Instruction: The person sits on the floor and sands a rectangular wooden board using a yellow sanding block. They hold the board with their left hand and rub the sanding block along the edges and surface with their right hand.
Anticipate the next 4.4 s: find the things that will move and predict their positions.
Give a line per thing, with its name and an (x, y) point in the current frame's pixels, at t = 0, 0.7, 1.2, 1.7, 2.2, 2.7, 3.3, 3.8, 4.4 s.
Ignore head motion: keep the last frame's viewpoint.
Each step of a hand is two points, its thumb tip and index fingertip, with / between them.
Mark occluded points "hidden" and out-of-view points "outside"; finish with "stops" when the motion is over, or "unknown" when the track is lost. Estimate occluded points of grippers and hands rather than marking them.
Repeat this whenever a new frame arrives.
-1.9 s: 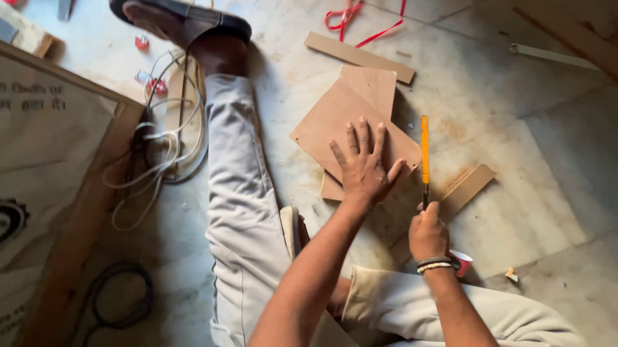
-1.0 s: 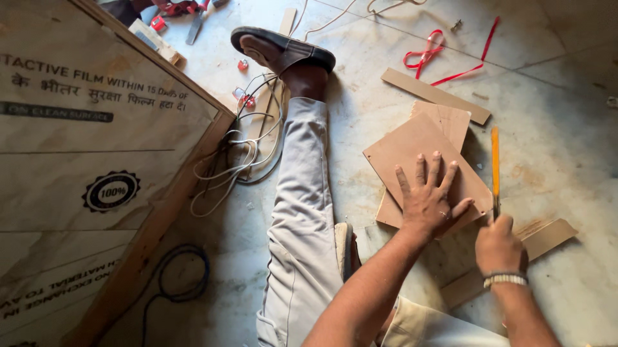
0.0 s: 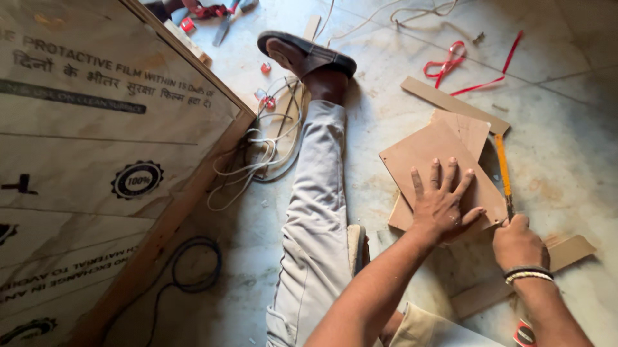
yellow blade tool with black handle: (506, 183) (510, 200) (498, 193) (504, 200) (525, 228) (518, 200) (518, 209) (517, 211) (520, 230)
right hand: (505, 225)/(516, 228) (501, 238)/(511, 244) (491, 236)/(501, 240) (499, 243)/(508, 247) (508, 271)/(507, 264) (515, 247)/(522, 245) (519, 254)/(522, 250) (516, 257)/(520, 253) (511, 273)/(515, 267)

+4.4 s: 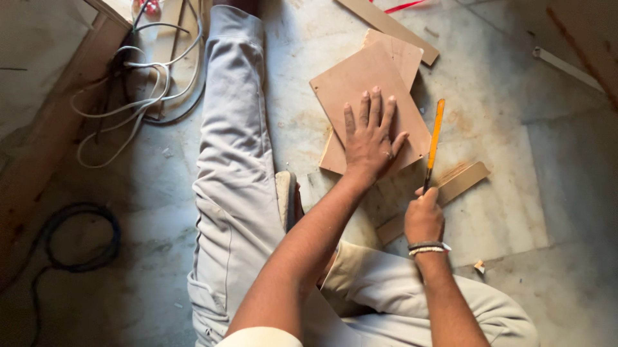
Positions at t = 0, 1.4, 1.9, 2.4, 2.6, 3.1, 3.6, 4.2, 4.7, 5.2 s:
rectangular wooden board with corner holes: (371, 110) (368, 121) (364, 120) (361, 126) (352, 128) (355, 134) (358, 123) stops
yellow blade tool with black handle: (433, 155) (435, 122) (433, 116) (413, 160) (428, 170) (420, 101) (420, 93) (444, 169) (428, 140) (416, 127)
left hand: (406, 135)/(390, 98) (398, 166)/(389, 108) (400, 165)/(388, 107) (401, 160)/(379, 107) (396, 152)/(368, 105) (396, 154)/(371, 106) (396, 144)/(370, 91) (383, 147)/(374, 96) (398, 183)/(382, 112) (398, 183)/(383, 115)
right hand: (420, 194)/(424, 188) (417, 163)/(424, 162) (416, 157)/(423, 155) (398, 200)/(403, 195) (409, 208)/(411, 204) (419, 144)/(422, 142) (411, 136)/(417, 137) (425, 209)/(421, 203) (421, 180)/(422, 179) (414, 165)/(423, 167)

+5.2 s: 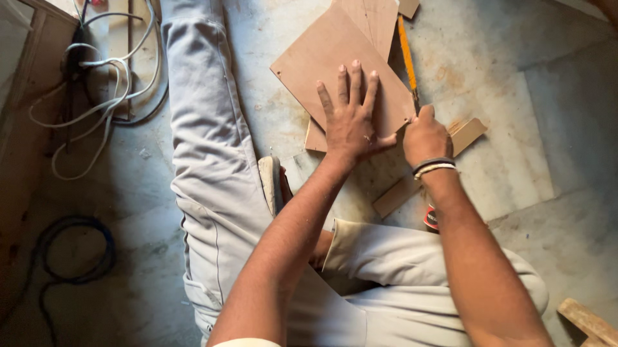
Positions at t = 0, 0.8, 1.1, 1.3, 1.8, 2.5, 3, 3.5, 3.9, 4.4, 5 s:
rectangular wooden board with corner holes: (343, 81) (338, 92) (335, 81) (333, 80) (344, 89) (357, 82) (348, 71) (350, 76) stops
yellow blade tool with black handle: (411, 76) (418, 83) (402, 67) (406, 64) (414, 113) (422, 99) (421, 75) (423, 107) (421, 123) (418, 118) (416, 126)
left hand: (398, 143)/(372, 71) (403, 131)/(355, 74) (402, 126)/(354, 70) (403, 121)/(353, 70) (405, 129)/(359, 73) (390, 151)/(382, 74) (385, 146)/(386, 73) (392, 148)/(372, 70) (394, 147)/(372, 69) (392, 146)/(368, 72) (396, 133)/(363, 71)
right hand: (414, 119)/(424, 119) (421, 128)/(426, 126) (413, 109)/(420, 108) (409, 110)/(418, 107) (409, 158)/(414, 155) (417, 147)/(419, 141) (414, 123)/(421, 121) (415, 152)/(420, 148) (411, 167)/(417, 161) (411, 160)/(415, 156) (409, 166)/(417, 159)

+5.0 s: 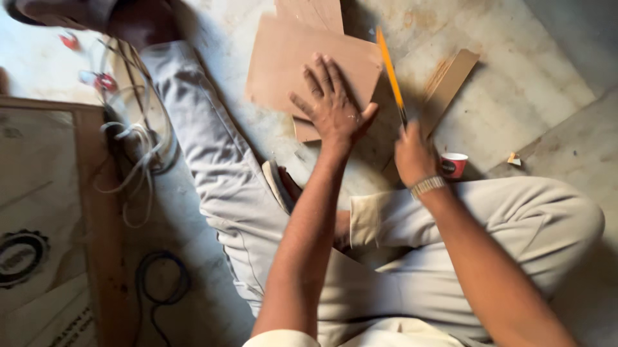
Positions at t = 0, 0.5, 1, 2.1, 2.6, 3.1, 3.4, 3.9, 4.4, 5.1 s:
rectangular wooden board with corner holes: (314, 72) (322, 87) (310, 82) (309, 87) (308, 83) (311, 87) (308, 99) (317, 89) (310, 77) (296, 79)
yellow blade tool with black handle: (397, 93) (406, 56) (363, 17) (372, 33) (375, 27) (386, 74) (406, 129) (392, 73) (383, 68) (401, 119)
left hand: (375, 107)/(322, 62) (368, 82)/(309, 47) (356, 72)/(295, 43) (358, 84)/(298, 47) (357, 79)/(297, 43) (358, 84)/(301, 48) (353, 102)/(306, 58) (368, 140)/(338, 69) (365, 133)/(336, 62) (373, 92)/(316, 45)
right hand: (403, 134)/(409, 125) (409, 103)/(407, 100) (379, 62)/(382, 55) (383, 75)/(386, 68) (384, 71)/(388, 68) (386, 125)/(396, 110) (410, 172)/(405, 172) (394, 122)/(392, 121) (393, 114)/(399, 110) (406, 164)/(406, 161)

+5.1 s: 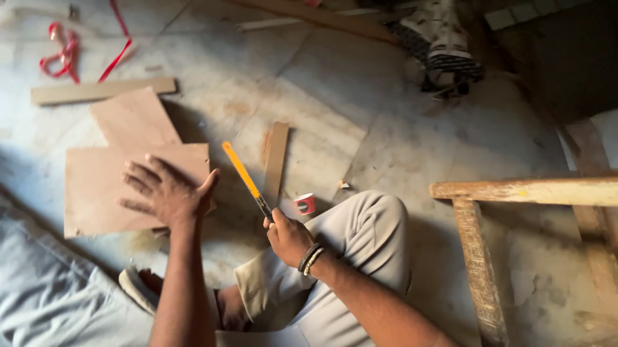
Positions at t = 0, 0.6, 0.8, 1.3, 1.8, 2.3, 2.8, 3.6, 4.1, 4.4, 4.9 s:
rectangular wooden board with corner holes: (138, 189) (157, 201) (159, 201) (161, 198) (135, 196) (166, 184) (174, 190) (169, 190) (178, 173) (179, 179) (180, 168)
yellow blade tool with black handle: (252, 187) (226, 144) (218, 143) (204, 134) (233, 169) (254, 147) (226, 132) (229, 141) (277, 143) (248, 131) (253, 129)
left hand: (219, 175)/(149, 154) (219, 190)/(159, 172) (221, 187)/(160, 170) (221, 185)/(163, 169) (198, 177)/(139, 164) (213, 199)/(171, 166) (235, 207)/(155, 159) (233, 204)/(154, 156) (230, 186)/(164, 163) (246, 197)/(172, 169) (246, 199)/(188, 154)
right hand: (273, 221)/(272, 218) (248, 178)/(245, 180) (244, 178)/(242, 177) (229, 164)/(232, 158) (250, 200)/(253, 197) (260, 183)/(255, 184) (250, 170)/(247, 169) (252, 176)/(256, 170) (281, 190)/(277, 183) (264, 169)/(260, 170) (273, 163)/(262, 174)

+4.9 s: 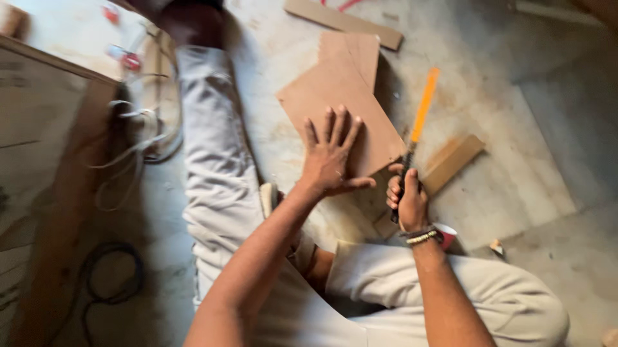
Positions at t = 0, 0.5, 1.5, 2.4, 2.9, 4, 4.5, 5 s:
rectangular wooden board with corner holes: (341, 124) (327, 116) (333, 133) (323, 124) (324, 129) (330, 131) (335, 145) (333, 123)
yellow blade tool with black handle: (418, 129) (401, 124) (412, 144) (394, 146) (414, 163) (404, 138) (420, 153) (406, 126)
left hand: (370, 184)/(354, 118) (372, 175)/(348, 110) (372, 186)/(349, 126) (366, 176)/(344, 112) (376, 167)/(337, 122) (370, 161)/(341, 103) (381, 165)/(332, 121) (368, 182)/(352, 105)
right hand: (412, 171)/(394, 173) (408, 160)/(391, 175) (413, 185)/(399, 191) (393, 189)/(394, 185) (415, 212)/(409, 208) (395, 179)/(406, 174) (416, 196)/(412, 196) (406, 168)/(406, 168)

